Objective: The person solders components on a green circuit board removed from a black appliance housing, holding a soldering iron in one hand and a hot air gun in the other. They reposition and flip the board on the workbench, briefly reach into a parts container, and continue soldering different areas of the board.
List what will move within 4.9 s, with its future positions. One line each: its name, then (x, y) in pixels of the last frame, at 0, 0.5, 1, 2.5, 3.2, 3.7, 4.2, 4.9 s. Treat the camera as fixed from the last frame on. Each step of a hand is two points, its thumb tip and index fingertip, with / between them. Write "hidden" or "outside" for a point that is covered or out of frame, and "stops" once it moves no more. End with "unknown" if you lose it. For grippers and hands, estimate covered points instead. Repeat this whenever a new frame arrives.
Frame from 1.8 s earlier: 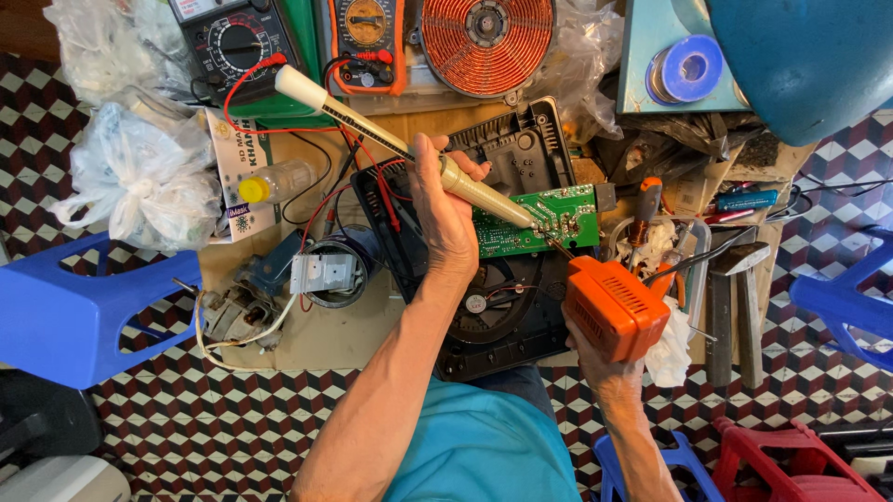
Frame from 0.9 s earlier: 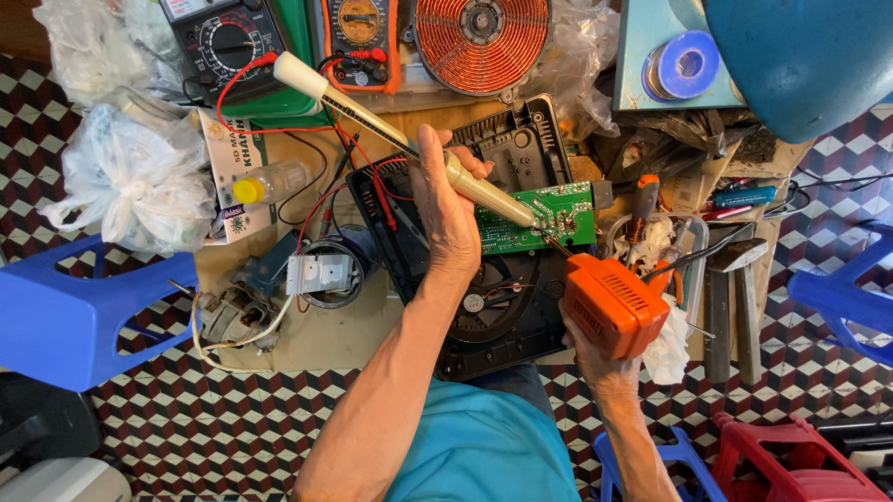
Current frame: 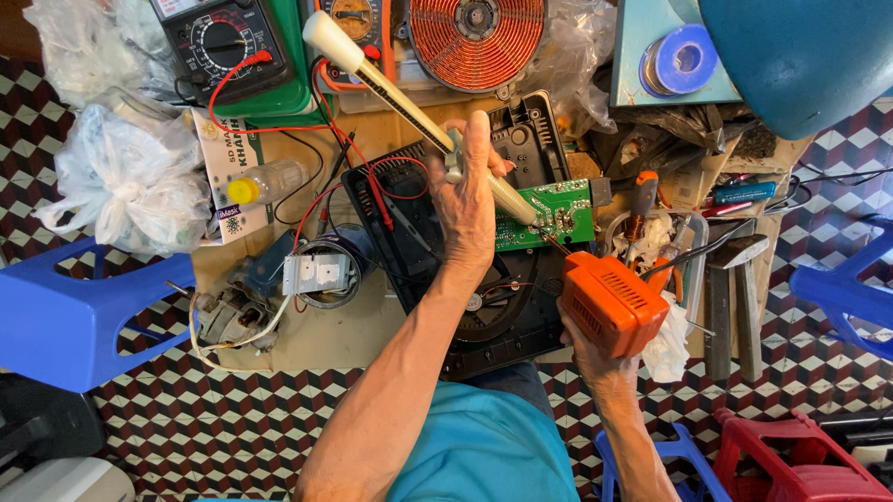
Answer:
green circuit board: (539, 215) (539, 215) (539, 215) (533, 204) (534, 197) (606, 153) (594, 142) (587, 148)
cream desoldering pump: (449, 146) (461, 150) (487, 148) (412, 203) stops
orange soldering gun: (613, 303) (612, 307) (611, 304) (722, 258) (709, 261) (799, 265) stops
left hand: (475, 127)/(471, 125) (505, 132)/(486, 134) (496, 161)/(505, 131) (508, 243)/(488, 166) (527, 249)/(516, 164) (608, 215)/(596, 110) (602, 185)/(608, 77) (626, 194)/(569, 99)
right hand: (562, 314)/(576, 297) (560, 319)/(571, 299) (558, 320)/(582, 289) (693, 286)/(765, 256) (684, 291)/(705, 266) (649, 162)/(657, 140) (652, 136)/(652, 111) (671, 128)/(653, 128)

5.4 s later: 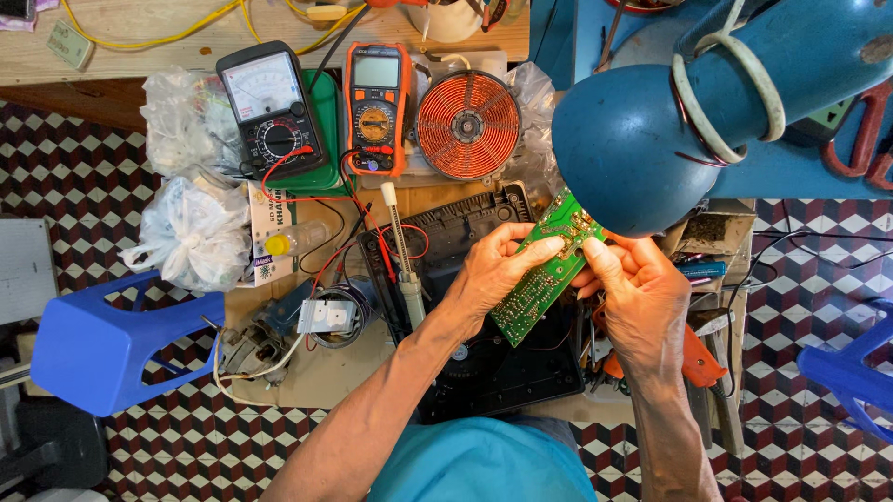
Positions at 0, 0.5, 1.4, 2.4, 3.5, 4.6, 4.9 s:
green circuit board: (547, 268) (545, 253) (540, 265) (475, 320) (250, 461) (202, 403) (176, 430)
white socket box with cord: (326, 317) (326, 317) (326, 317) (326, 317) (326, 317) (331, 268) (257, 290)
left hand: (552, 245)/(546, 235) (550, 244)/(546, 241) (545, 253)/(542, 245) (472, 301)/(472, 282) (221, 459)/(216, 443) (178, 393)/(183, 378) (150, 423)/(155, 412)
right hand: (592, 245)/(592, 223) (594, 246)/(588, 226) (585, 250)/(580, 230) (578, 285)/(574, 264) (430, 353)/(430, 329) (276, 312)/(297, 267) (203, 328)/(196, 281)

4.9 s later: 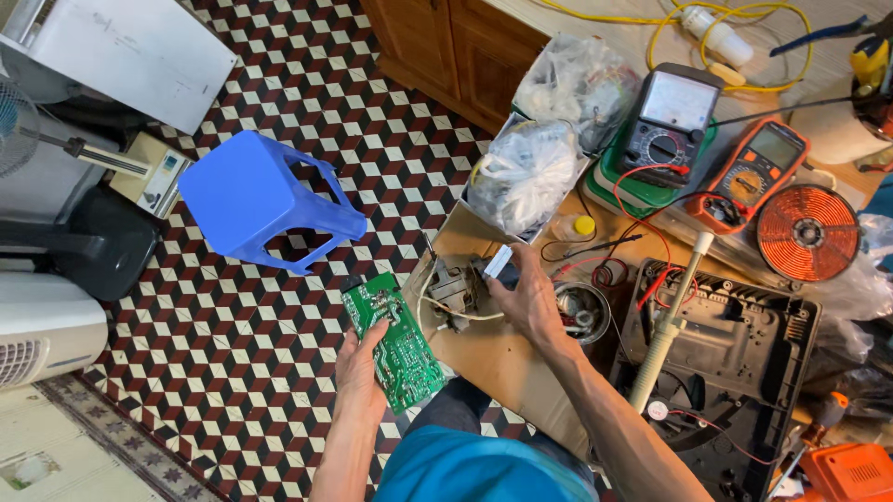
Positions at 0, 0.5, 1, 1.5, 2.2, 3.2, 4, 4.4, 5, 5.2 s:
green circuit board: (393, 342) (405, 346) (508, 364) (524, 390) (623, 398) (544, 365) (666, 362) (623, 285) (588, 398) (601, 471)
cream desoldering pump: (671, 321) (671, 321) (671, 321) (671, 321) (652, 350) (571, 325) (695, 325) (637, 227) (627, 338) (680, 412)
black plastic appliance housing: (714, 379) (714, 379) (707, 405) (696, 408) (690, 420) outside outside outside outside outside
white socket box with cord: (498, 262) (451, 298) stops
round metal can of parts: (578, 312) (577, 315) (577, 337) stops
left hand: (384, 323)/(379, 313) (396, 324)/(395, 316) (510, 316)/(516, 317) (541, 326)/(531, 331) (689, 383)/(643, 365) (599, 324)/(587, 352) (726, 311)/(751, 343) (704, 203)/(723, 243) (713, 365)/(720, 421) (749, 446)/(737, 452)
right hand: (484, 274)/(510, 234) (549, 320)/(588, 295) outside (707, 490)/(707, 480) outside/(687, 491) outside outside outside outside outside

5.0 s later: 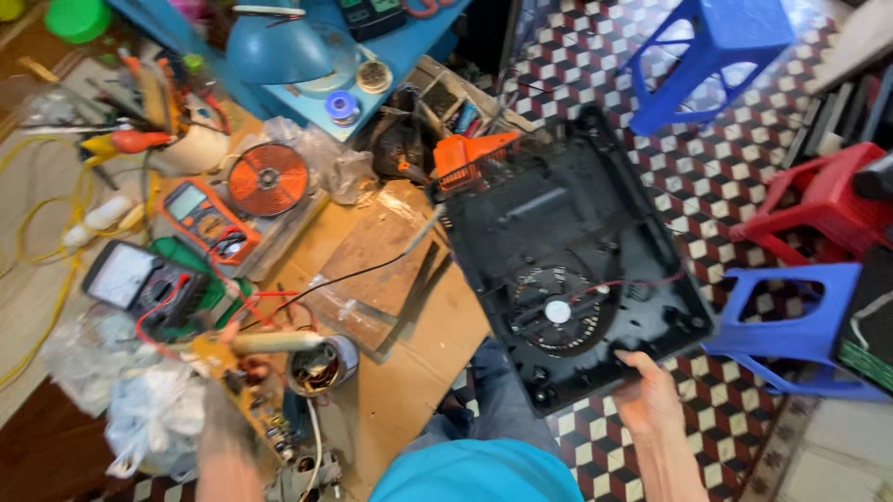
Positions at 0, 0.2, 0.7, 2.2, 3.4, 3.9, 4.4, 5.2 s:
green circuit board: (251, 397) (313, 391) (298, 301) (743, 349) (631, 338) (371, 479) (344, 483) (293, 381)
cream desoldering pump: (237, 344) (306, 307) (289, 236) (647, 315) (512, 298) (331, 486) outside (276, 405)
black plastic appliance housing: (575, 258) (574, 259) (514, 261) outside hidden hidden hidden hidden
round metal can of parts: (322, 365) (322, 365) (322, 365) (322, 365) (322, 365) (322, 365) (286, 366) (350, 226)
left hand: (240, 294)/(288, 291) (290, 283)/(317, 279) (300, 215)/(332, 229) (662, 306)/(672, 325) (525, 278)/(540, 293) (313, 470)/(348, 438) outside/(329, 481) (278, 388)/(304, 376)
right hand: (619, 349)/(618, 328) (622, 351)/(634, 325) (559, 331)/(564, 314) outside (655, 274)/(634, 266) (330, 386)/(290, 335) (275, 394)/(212, 357) (331, 244)/(309, 185)

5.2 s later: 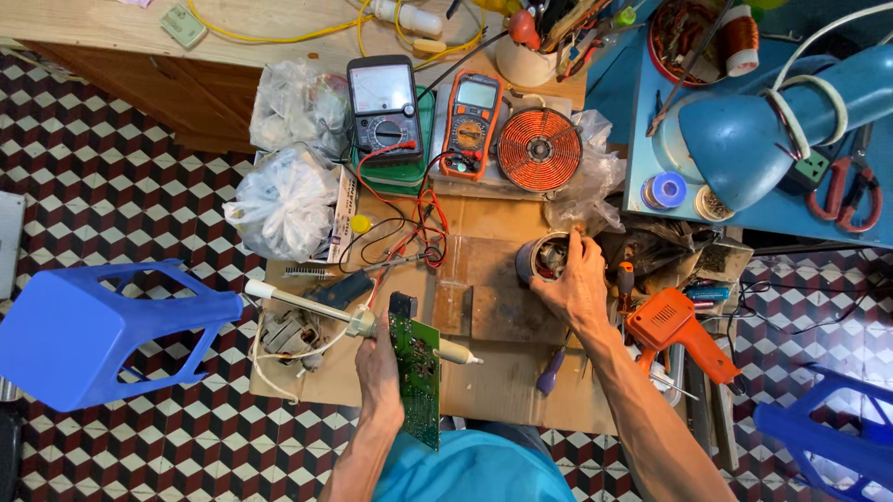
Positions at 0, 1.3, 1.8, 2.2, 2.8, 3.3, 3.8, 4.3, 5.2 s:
green circuit board: (417, 376) (398, 349) (581, 288) (583, 297) (561, 266) stops
cream desoldering pump: (366, 325) (349, 286) (577, 211) (559, 214) (404, 245) (480, 240) (454, 219) (444, 223) (468, 230)
orange soldering gun: (666, 321) (666, 321) (666, 321) (666, 321) (666, 321) (666, 321) (649, 319) (794, 379) (812, 277)
brown wooden board: (513, 293) (584, 271) (593, 280) stops
left hand: (381, 319)/(401, 329) (367, 274)/(394, 304) (604, 222)/(565, 226) (596, 216)/(558, 226) (432, 241)/(444, 242) (540, 254)/(522, 236) (494, 248)/(473, 223) (441, 231)/(450, 211) (457, 220)/(464, 206)
right hand: (532, 275)/(577, 221) (550, 291)/(551, 217) (625, 319)/(638, 298) (608, 269)/(591, 265) (596, 277)/(600, 270) (715, 373)/(693, 379) (661, 348)/(683, 307) (738, 367)/(746, 356) (749, 272)/(754, 267)

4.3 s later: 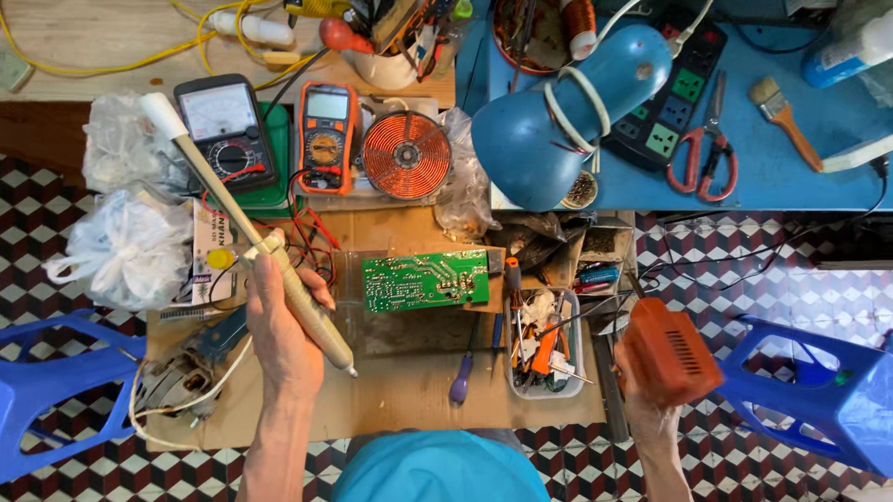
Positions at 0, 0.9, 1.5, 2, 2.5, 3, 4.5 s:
cream desoldering pump: (269, 254) (306, 255) (311, 253) (309, 254) (311, 252) (303, 265) (408, 370)
orange soldering gun: (667, 351) (667, 250) (657, 250) (647, 246) (650, 250) (654, 253) (644, 352)
left hand: (258, 266)/(282, 238) (280, 249)/(307, 229) (293, 249)/(319, 232) (286, 251)/(314, 233) (287, 248)/(316, 229) (318, 254)/(300, 249) (428, 403)/(414, 362)
right hand: (620, 346)/(629, 334) (611, 254)/(618, 247) (603, 253)/(609, 249) (594, 251)/(599, 249) (596, 254)/(602, 250) (598, 257)/(610, 245) (589, 350)/(594, 326)

